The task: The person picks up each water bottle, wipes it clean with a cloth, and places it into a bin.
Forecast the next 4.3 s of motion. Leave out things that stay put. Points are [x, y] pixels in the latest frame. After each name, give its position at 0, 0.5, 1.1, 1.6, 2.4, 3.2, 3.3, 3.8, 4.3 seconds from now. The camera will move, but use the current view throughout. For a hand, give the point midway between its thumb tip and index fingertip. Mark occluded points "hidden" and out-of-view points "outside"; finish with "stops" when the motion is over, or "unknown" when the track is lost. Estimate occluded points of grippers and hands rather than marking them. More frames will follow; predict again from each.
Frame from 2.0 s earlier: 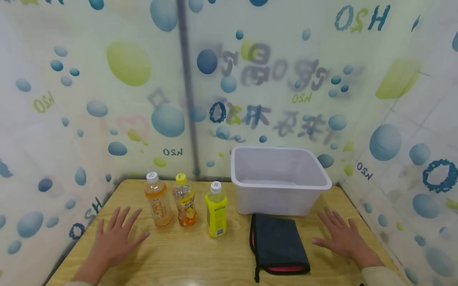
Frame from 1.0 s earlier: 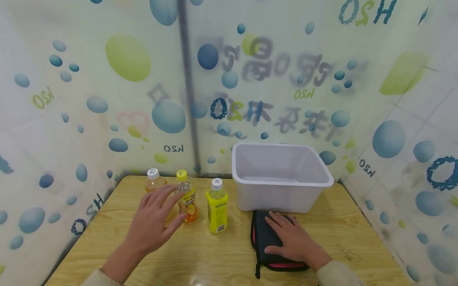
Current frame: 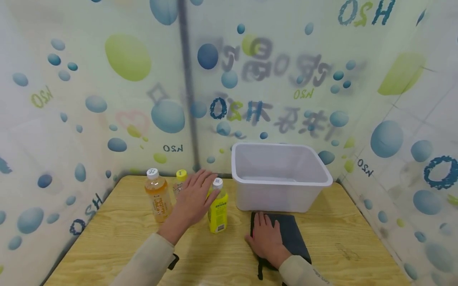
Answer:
yellow bottle with white cap: [218, 209] [218, 210] [218, 210] [217, 211] [218, 212] [219, 220] stops
dark grey and pink cloth: [281, 241] [282, 239] [283, 238] [285, 237] [267, 225] [236, 211] [234, 210] [229, 207] [229, 208]
left hand: [214, 183] [217, 184] [216, 183] [215, 184] [216, 186] [219, 192] stops
right hand: [247, 226] [250, 228] [254, 228] [256, 226] [249, 221] [228, 203] [226, 202] [221, 197] [222, 198]

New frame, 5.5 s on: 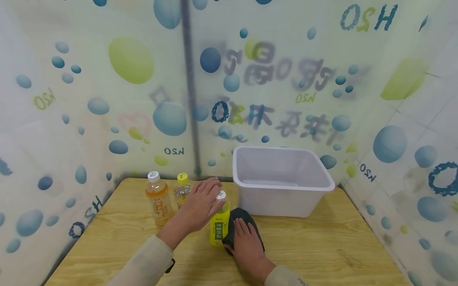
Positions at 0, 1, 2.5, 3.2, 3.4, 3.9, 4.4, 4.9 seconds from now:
dark grey and pink cloth: [242, 230] [231, 216] [245, 234] [233, 230] [231, 223] [226, 214] [231, 220] [245, 232]
right hand: [226, 236] [227, 207] [227, 238] [227, 220] [228, 212] [224, 206] [228, 216] [228, 236]

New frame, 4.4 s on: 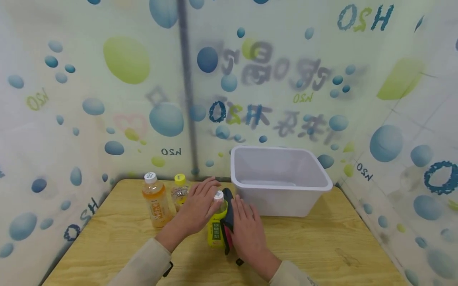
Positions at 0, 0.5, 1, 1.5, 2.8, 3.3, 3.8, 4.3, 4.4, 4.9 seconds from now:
dark grey and pink cloth: [230, 221] [243, 232] [245, 232] [243, 233] [230, 221] [231, 222] [233, 229] [243, 234] [243, 235] [234, 236]
right hand: [227, 217] [226, 236] [228, 238] [237, 228] [226, 211] [229, 215] [231, 225] [230, 242] [230, 243] [227, 227]

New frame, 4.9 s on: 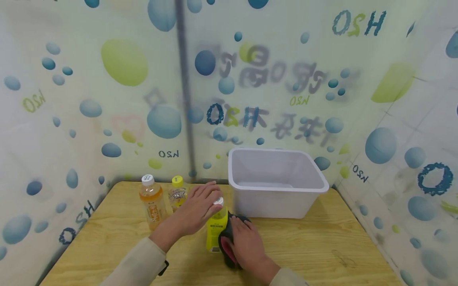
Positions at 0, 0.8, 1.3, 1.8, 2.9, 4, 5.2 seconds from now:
dark grey and pink cloth: [232, 238] [223, 223] [226, 225] [236, 242] [226, 229] [228, 235] [238, 237]
right hand: [224, 229] [220, 210] [224, 218] [224, 237] [226, 213] [225, 228] [233, 230]

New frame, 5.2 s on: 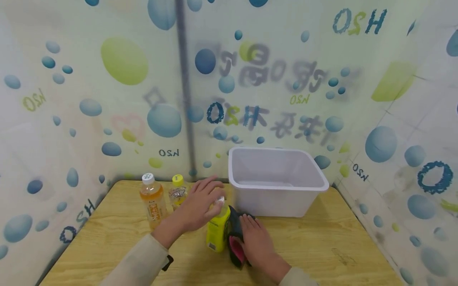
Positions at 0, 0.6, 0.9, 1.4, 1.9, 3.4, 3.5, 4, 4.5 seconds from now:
dark grey and pink cloth: [238, 236] [239, 229] [234, 228] [224, 223] [227, 225] [244, 236] [243, 236] [231, 228] [226, 222]
right hand: [233, 229] [238, 219] [234, 214] [221, 210] [226, 214] [226, 239] [228, 240] [230, 216] [223, 210]

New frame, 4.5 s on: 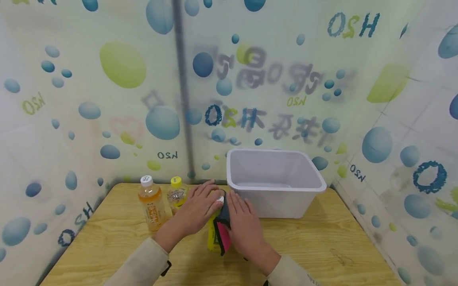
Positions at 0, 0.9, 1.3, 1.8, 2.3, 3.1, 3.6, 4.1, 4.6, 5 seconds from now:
dark grey and pink cloth: [224, 223] [241, 236] [242, 237] [230, 227] [224, 223] [237, 237] [241, 236] [239, 237] [240, 230] [236, 227]
right hand: [222, 211] [227, 240] [228, 240] [229, 216] [224, 212] [229, 239] [229, 244] [235, 229] [238, 220] [233, 214]

